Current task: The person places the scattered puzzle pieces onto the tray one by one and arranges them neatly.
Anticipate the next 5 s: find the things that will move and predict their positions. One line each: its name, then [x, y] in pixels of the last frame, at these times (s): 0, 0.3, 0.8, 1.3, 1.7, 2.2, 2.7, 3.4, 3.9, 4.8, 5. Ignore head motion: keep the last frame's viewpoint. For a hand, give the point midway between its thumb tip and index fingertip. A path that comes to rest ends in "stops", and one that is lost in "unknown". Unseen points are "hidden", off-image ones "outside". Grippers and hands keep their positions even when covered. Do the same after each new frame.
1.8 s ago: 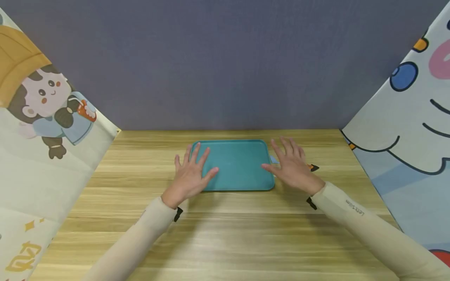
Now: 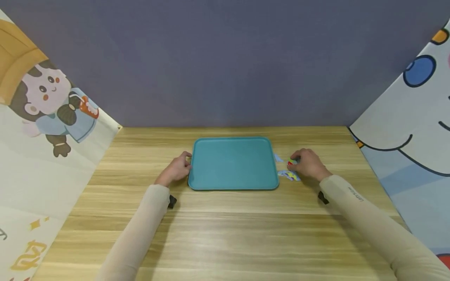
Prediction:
red, yellow and green puzzle piece: [292, 163] [280, 155] [247, 148] [223, 147] [207, 150] stops
right hand: [292, 163] [281, 155] [248, 151] [222, 150] [207, 152] [204, 154] [210, 150] [228, 148] [256, 140] [283, 159] [282, 160]

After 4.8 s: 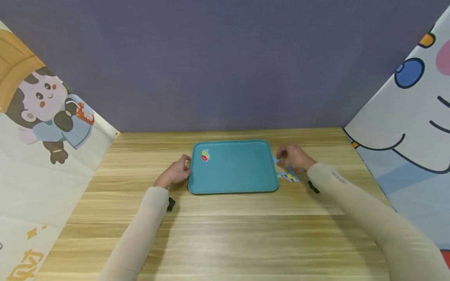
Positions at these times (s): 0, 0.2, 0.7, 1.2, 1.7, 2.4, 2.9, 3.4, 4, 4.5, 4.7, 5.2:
light blue triangular puzzle piece: [276, 161] [276, 161] [276, 155] [275, 153] [251, 150] [217, 156] stops
right hand: [280, 161] [280, 161] [282, 158] [280, 154] [254, 154] [219, 158] [216, 158] [221, 155] [247, 146] [273, 149] [284, 155] [294, 169]

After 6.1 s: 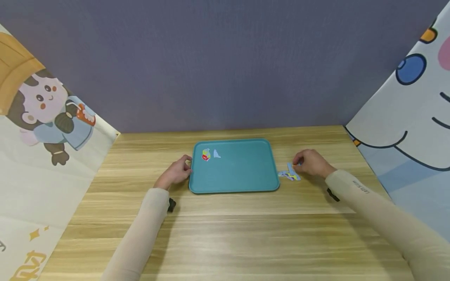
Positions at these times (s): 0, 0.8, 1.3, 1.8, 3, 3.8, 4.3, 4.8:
small orange puzzle piece: [295, 165] [268, 152] [244, 150] [231, 155] [227, 152] stops
right hand: [297, 167] [268, 155] [245, 152] [232, 156] [239, 148] [271, 144] [285, 163] [291, 171]

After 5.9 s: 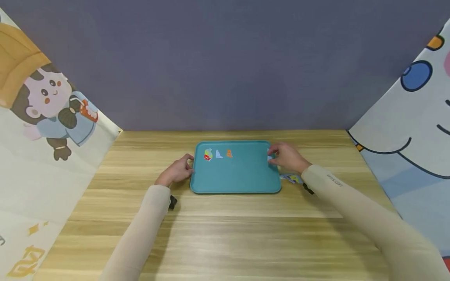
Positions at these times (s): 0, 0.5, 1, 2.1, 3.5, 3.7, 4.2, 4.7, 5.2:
light blue strip puzzle piece: [270, 158] [252, 153] [241, 152] stops
large blue and yellow puzzle piece: [292, 179] [292, 179] [292, 179] [292, 179] [288, 174] [288, 173] [288, 161] [283, 154] [260, 147]
right hand: [271, 160] [252, 155] [241, 153] [256, 155] [290, 177] [292, 176] [293, 165] [285, 158] [263, 152]

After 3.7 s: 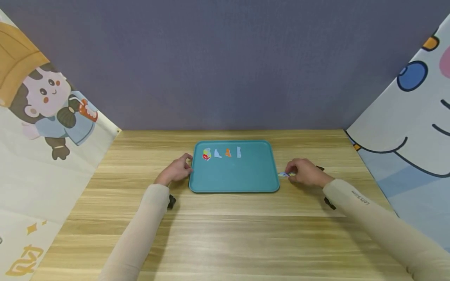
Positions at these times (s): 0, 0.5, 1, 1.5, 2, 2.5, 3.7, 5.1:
large blue and yellow puzzle piece: [287, 174] [287, 162] [281, 154] [259, 148] [250, 148] [250, 149] [253, 153] [253, 153]
right hand: [291, 177] [292, 166] [284, 159] [261, 152] [254, 152] [253, 153] [292, 151] [315, 169]

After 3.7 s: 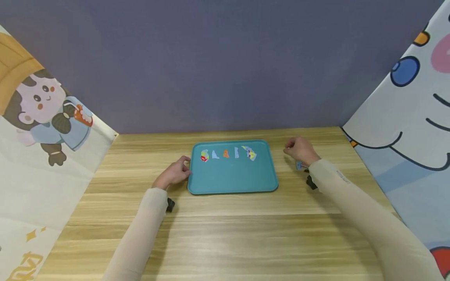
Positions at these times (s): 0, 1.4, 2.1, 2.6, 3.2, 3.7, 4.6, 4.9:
orange patterned wedge puzzle piece: hidden [308, 165] [301, 157] [270, 159] [241, 165] [219, 172] [203, 171] [206, 173]
right hand: [288, 149] [312, 167] [305, 159] [273, 162] [244, 168] [224, 175] [206, 174] [210, 173]

